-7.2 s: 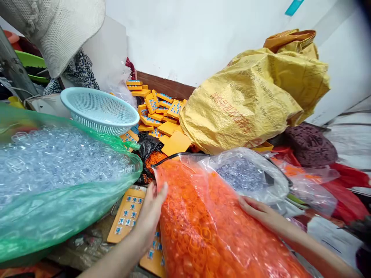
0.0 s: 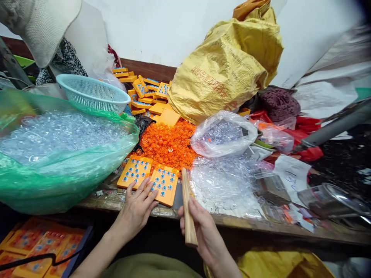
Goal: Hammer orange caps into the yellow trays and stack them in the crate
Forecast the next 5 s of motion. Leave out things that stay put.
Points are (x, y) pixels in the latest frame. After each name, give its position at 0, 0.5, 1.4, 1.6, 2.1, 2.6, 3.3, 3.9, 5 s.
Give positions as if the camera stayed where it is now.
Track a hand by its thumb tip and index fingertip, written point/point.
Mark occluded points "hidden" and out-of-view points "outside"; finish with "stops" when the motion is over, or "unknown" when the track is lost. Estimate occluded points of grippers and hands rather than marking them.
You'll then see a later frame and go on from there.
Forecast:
wooden-handled hammer: (188, 207) (202, 206) (208, 169) (211, 177) (208, 192) (199, 192) (201, 196) (193, 198) (194, 191)
yellow tray with blue squares: (163, 185) (171, 188) (177, 189) stops
left hand: (155, 201)/(159, 192) (167, 203)/(169, 198) (170, 170)/(173, 170) (174, 172)/(176, 164) (178, 176)/(181, 167) (176, 176)/(178, 166) (167, 179)/(170, 176) (167, 173)/(172, 159) (165, 175)/(165, 157)
right hand: (186, 199)/(182, 198) (194, 192)/(190, 187) (201, 179)/(207, 167) (203, 183)/(202, 176) (208, 209)/(207, 190) (205, 206)/(200, 188) (199, 209)/(199, 193) (194, 210)/(193, 192) (198, 205)/(194, 185)

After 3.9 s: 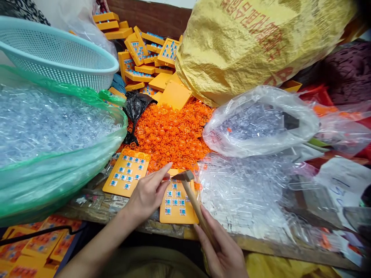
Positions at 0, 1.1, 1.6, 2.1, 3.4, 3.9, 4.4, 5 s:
wooden-handled hammer: (199, 212) (202, 208) (195, 205) (194, 205) (217, 206) (199, 208) (208, 210) (222, 212)
left hand: (167, 180)/(174, 163) (165, 180)/(165, 155) (166, 179)/(164, 155) (166, 179)/(166, 157) (176, 178)/(181, 181) (173, 181)/(177, 162) (173, 180)/(173, 159) (189, 176)/(192, 176)
right hand: (199, 230)/(200, 209) (206, 230)/(203, 208) (204, 228)/(198, 203) (203, 227)/(197, 203) (209, 216)/(218, 198) (207, 231)/(204, 207) (209, 228)/(209, 204) (218, 228)/(220, 208)

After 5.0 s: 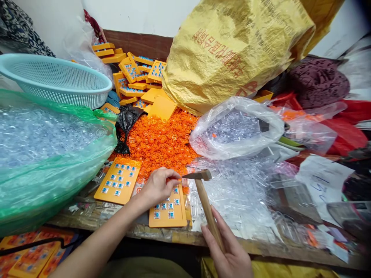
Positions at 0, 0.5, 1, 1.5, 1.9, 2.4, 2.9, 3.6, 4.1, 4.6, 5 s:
wooden-handled hammer: (209, 213) (203, 217) (209, 212) (226, 215) (218, 216) (209, 218) (206, 224) (213, 221) (217, 224) (207, 223) (197, 223)
left hand: (176, 180)/(180, 179) (178, 184)/(181, 180) (174, 183)/(178, 168) (188, 192)/(191, 194) (172, 173)/(177, 165) (180, 187)/(184, 185) (177, 191)/(180, 192) (178, 187)/(179, 179) (172, 180)/(173, 174) (166, 199)/(167, 187) (165, 199)/(165, 186)
right hand: (205, 229)/(208, 210) (205, 234)/(205, 212) (210, 231)/(210, 208) (218, 228)/(226, 209) (212, 229)/(219, 211) (206, 235)/(210, 217) (206, 241)/(206, 223) (214, 239)/(215, 216) (214, 243)/(218, 222) unknown

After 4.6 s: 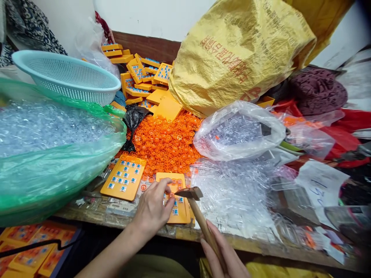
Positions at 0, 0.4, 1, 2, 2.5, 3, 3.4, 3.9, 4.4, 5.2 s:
wooden-handled hammer: (210, 220) (202, 219) (203, 219) (210, 225) (200, 227) (189, 228) (194, 226) (189, 225) (210, 225) (202, 238)
left hand: (170, 196)/(173, 184) (170, 196)/(170, 184) (170, 196)/(168, 182) (147, 198)/(154, 202) (160, 205)/(166, 187) (160, 203)/(164, 184) (159, 203)/(162, 185) (157, 203)/(161, 184) (165, 188)/(169, 181) (169, 203)/(175, 199)

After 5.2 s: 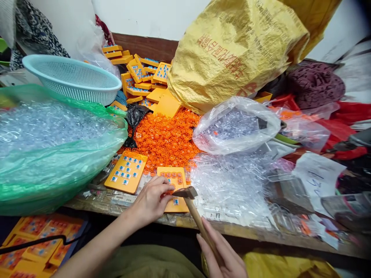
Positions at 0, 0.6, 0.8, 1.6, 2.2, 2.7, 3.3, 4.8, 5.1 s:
wooden-handled hammer: (201, 225) (201, 224) (199, 221) (214, 217) (210, 223) (210, 222) (210, 219) (211, 225) (208, 229)
small orange cap: hidden hidden hidden hidden hidden (159, 193) (176, 192) stops
left hand: (170, 194)/(176, 191) (170, 194)/(174, 190) (171, 195)/(174, 191) (156, 177)/(160, 176) (153, 185)/(159, 183) (159, 195)/(166, 187) (172, 195)/(178, 183) (150, 190)/(157, 194) (154, 197)/(161, 191)
right hand: (203, 240)/(202, 220) (203, 240)/(204, 219) (203, 241)/(201, 218) (210, 230)/(212, 213) (207, 239)/(210, 218) unknown

